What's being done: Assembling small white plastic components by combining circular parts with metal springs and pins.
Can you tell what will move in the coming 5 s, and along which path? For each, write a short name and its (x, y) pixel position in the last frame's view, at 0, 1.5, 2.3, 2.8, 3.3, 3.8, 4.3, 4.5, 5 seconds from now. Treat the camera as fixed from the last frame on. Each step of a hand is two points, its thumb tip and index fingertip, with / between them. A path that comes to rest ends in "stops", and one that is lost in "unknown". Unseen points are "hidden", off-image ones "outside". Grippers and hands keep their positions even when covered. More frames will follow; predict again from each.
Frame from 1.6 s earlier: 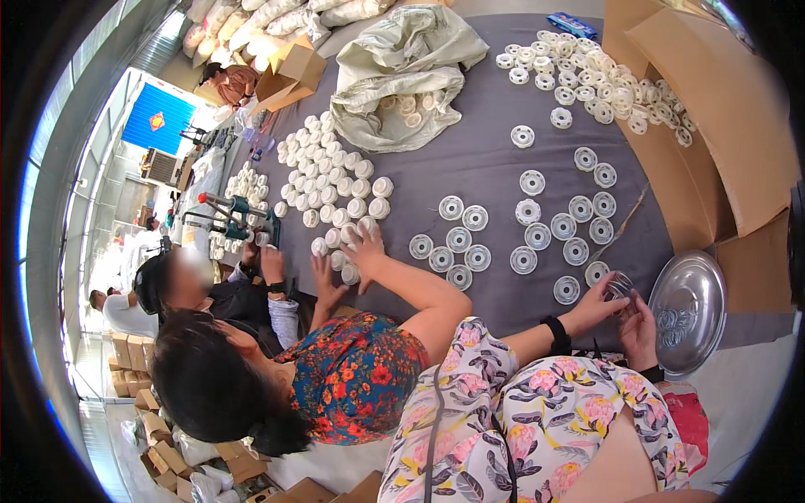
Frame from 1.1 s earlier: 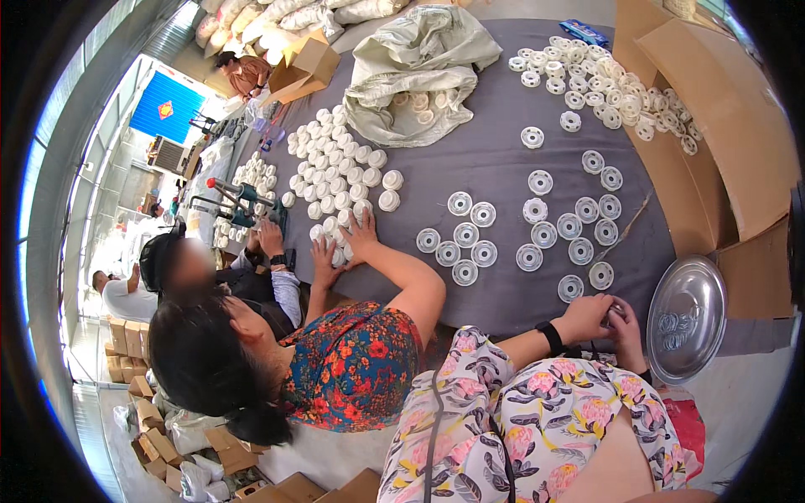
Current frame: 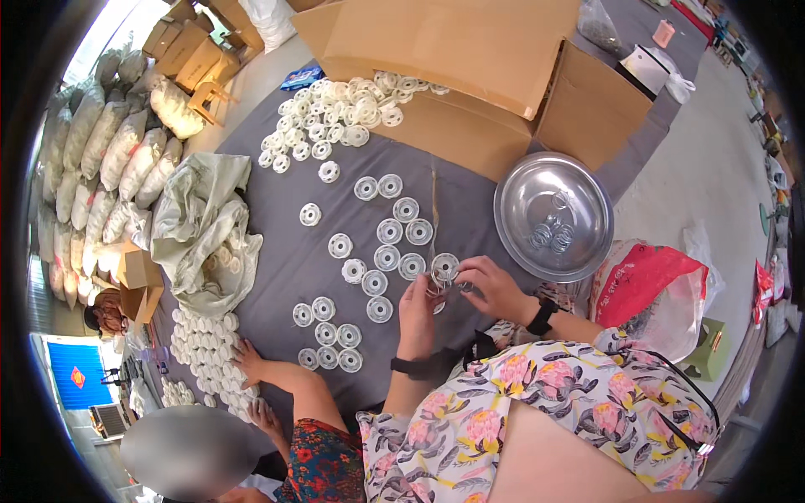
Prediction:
small bunch of metal springs: (440, 288) (443, 276) (464, 279) (448, 291) hidden hidden hidden hidden hidden
white plastic disc: (353, 270) (353, 270) (351, 271) (350, 271) (443, 266) (357, 276) (344, 287) stops
white plastic disc: (309, 215) (309, 215) (309, 215) (309, 215) (309, 215) (309, 215) (309, 215) (310, 218) (389, 282)
left hand: (417, 275)/(434, 275) (425, 270)/(437, 279) (356, 251)/(338, 245) (359, 273)/(337, 273) (428, 269)/(439, 259) (349, 273)/(350, 273) (330, 252)/(314, 248) (328, 227)/(309, 215) (400, 280)/(391, 276)
right hand: (467, 293)/(462, 280) (453, 275)/(448, 265) (462, 271)/(461, 270) (444, 282)/(442, 284) (450, 267)/(443, 244) (510, 229)/(507, 219) (547, 244)/(555, 227) (546, 243)/(551, 229) (577, 219)/(567, 222)

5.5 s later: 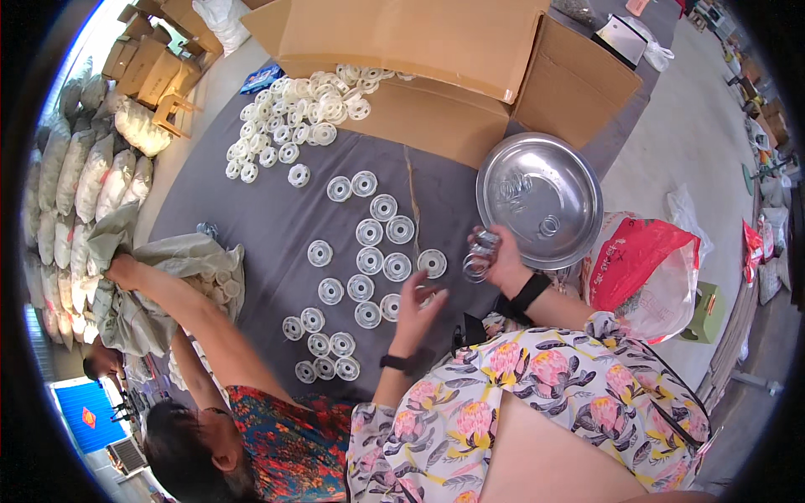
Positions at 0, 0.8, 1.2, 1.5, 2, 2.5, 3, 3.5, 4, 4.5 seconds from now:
tangled bunch of metal springs: (481, 254) (465, 281) (442, 285) (442, 262) (420, 232) (444, 215) (462, 216) (465, 242) (479, 233) (474, 239)
white plastic disc: (299, 175) (299, 175) (299, 175) (299, 175) (299, 175) (304, 182) (429, 221) (437, 225) stops
left hand: (443, 294)/(430, 278) (392, 308)/(371, 300) (455, 288)/(444, 272) (446, 254)/(436, 250) (417, 220)/(423, 234) (308, 192)/(299, 172) (434, 236)/(420, 215) (447, 256)/(445, 246) (454, 237)/(458, 227) (446, 241)/(461, 265)
right hand: (492, 224)/(481, 229) (465, 262)/(457, 270) (458, 274)/(451, 274) (449, 257)/(439, 264) (424, 236)/(422, 223) (462, 206)/(450, 207) (481, 210)/(466, 218) (477, 237)/(471, 237) (485, 241)/(477, 233) (471, 236)/(471, 225)

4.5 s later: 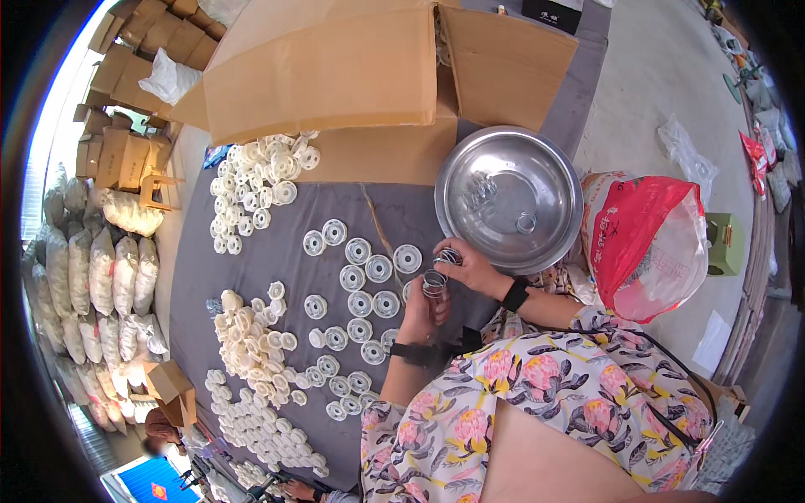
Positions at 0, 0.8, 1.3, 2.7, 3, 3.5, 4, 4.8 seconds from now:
tangled bunch of metal springs: (440, 272) (435, 267) (442, 254) (436, 271) (459, 218) (435, 272) (404, 268) (444, 287)
white plastic disc: hidden hidden hidden hidden hidden hidden (268, 199) (255, 226)
left hand: (421, 273)/(440, 293) (426, 275)/(447, 277) (439, 284)/(436, 266) (419, 275)/(423, 301) (407, 268)/(406, 274) (442, 277)/(429, 258) (380, 281)/(381, 269) (268, 226)/(253, 222)
right hand: (438, 266)/(438, 253) (424, 264)/(424, 253) (434, 253)/(437, 235) (448, 277)/(432, 258) (453, 230)/(452, 201) (431, 265)/(438, 257) (399, 273)/(409, 268) (433, 277)/(445, 277)

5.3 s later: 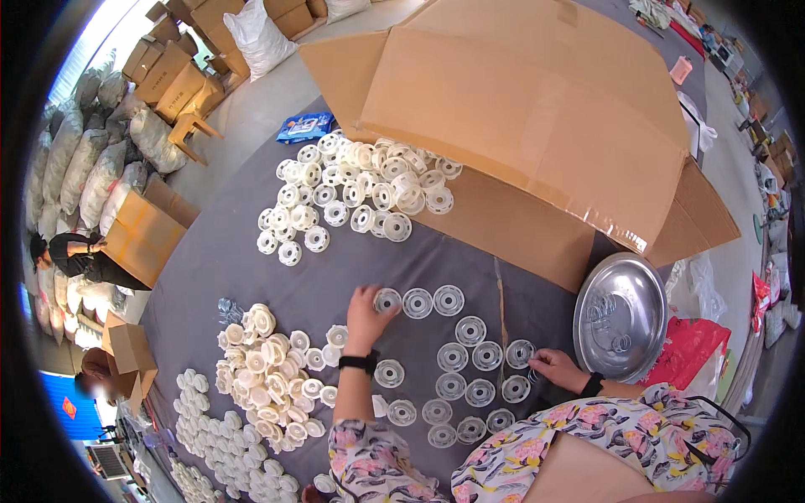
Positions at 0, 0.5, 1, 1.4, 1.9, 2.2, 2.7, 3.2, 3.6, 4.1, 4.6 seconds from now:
tangled bunch of metal springs: (535, 370) (552, 379) (552, 378) (519, 381) hidden hidden hidden hidden hidden hidden hidden
cluster of metal coil springs: (600, 314) (600, 314) (600, 314) (600, 314) (600, 314) (592, 311) (595, 311) (613, 316) (606, 330) (599, 353) (581, 368)
white plastic disc: (387, 301) (380, 316) (373, 331) stops
white plastic disc: hidden (388, 260) (390, 272) (390, 272) (390, 272) (390, 272) (390, 272) (455, 304) (540, 374) (525, 367) (520, 367)
left hand: (394, 305)/(384, 285) (400, 261)/(391, 253) (379, 329)/(377, 328) (494, 374)/(487, 360) (394, 349)/(386, 343) (391, 353)/(384, 351) (396, 298)/(383, 284) (466, 319)/(446, 303) (552, 380)/(548, 356) (527, 375)/(508, 358) (522, 385)/(524, 360)
right hand: (531, 364)/(534, 366) (551, 368)/(553, 370) (555, 366)/(553, 372) (527, 376)/(517, 371) (572, 331)/(565, 327) (600, 313)/(602, 301) (593, 321)/(603, 294) (614, 310)/(611, 305) (602, 323)/(597, 317) (593, 345)/(586, 338) (578, 351)/(563, 357)

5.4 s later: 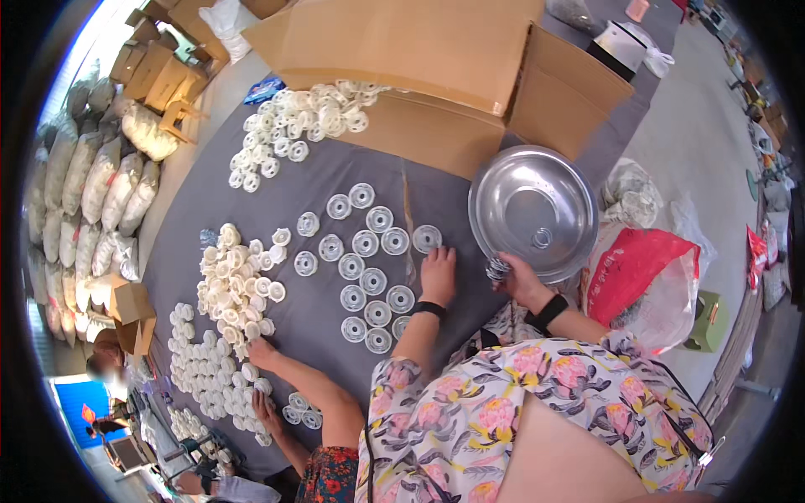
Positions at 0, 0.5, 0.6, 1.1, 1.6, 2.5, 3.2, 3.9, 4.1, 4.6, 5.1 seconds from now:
cluster of metal coil springs: (498, 269) (466, 284) (461, 283) (466, 176) (469, 170) (464, 169) (491, 289) (488, 322) (498, 310) (524, 271) (533, 231)
single metal coil spring: (542, 238) (542, 238) (542, 238) (542, 238) (542, 238) (542, 238) (542, 238) (542, 238) (542, 238) (542, 238) (534, 252)
white plastic disc: hidden hidden hidden hidden hidden (417, 198) (445, 210) (476, 297) stops
left hand: (454, 274)/(453, 248) (458, 278)/(450, 262) (457, 284)/(450, 263) (386, 168)/(373, 150) (336, 101)/(325, 93) (405, 197)/(394, 180) (446, 221)/(434, 198) (483, 320)/(475, 301) (465, 315)/(454, 297) (435, 252)/(428, 243) (475, 242)/(470, 229)
right hand: (503, 251)/(493, 259) (469, 271)/(463, 277) (465, 272)/(459, 275) (468, 160)/(463, 173) (466, 149)/(469, 151) (469, 152)/(458, 166) (488, 283)/(481, 293) (476, 307)/(478, 315) (483, 297)/(484, 307) (516, 257)/(506, 262) (521, 239)/(530, 225)

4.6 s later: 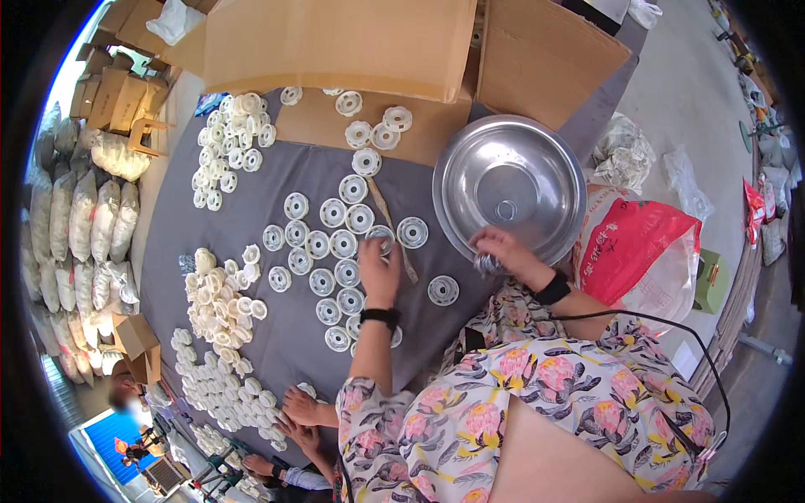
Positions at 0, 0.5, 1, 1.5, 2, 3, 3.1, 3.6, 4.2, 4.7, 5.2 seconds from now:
cluster of metal coil springs: (487, 262) (497, 212) (444, 274) (460, 264) (456, 262) (457, 255) (457, 256) (446, 256) (423, 272) (418, 269) (409, 274)
single metal coil spring: (506, 211) (501, 232) hidden hidden hidden hidden hidden hidden hidden hidden hidden
left hand: (395, 247)/(386, 240) (431, 234)/(424, 222) (348, 251)/(335, 243) (336, 238)/(325, 234) (369, 260)/(357, 247) (306, 265)/(297, 255) (313, 260)/(301, 248) (387, 253)/(369, 230) (430, 279)/(409, 264) (421, 278)/(399, 268) (387, 263)/(413, 270)
right hand: (478, 246)/(469, 251) (485, 220)/(494, 201) (425, 252)/(423, 259) (448, 241)/(442, 247) (446, 239)/(439, 246) (450, 231)/(441, 241) (451, 231)/(442, 240) (444, 231)/(433, 242) (421, 247)/(407, 264) (424, 240)/(414, 254) (413, 265)/(414, 260)

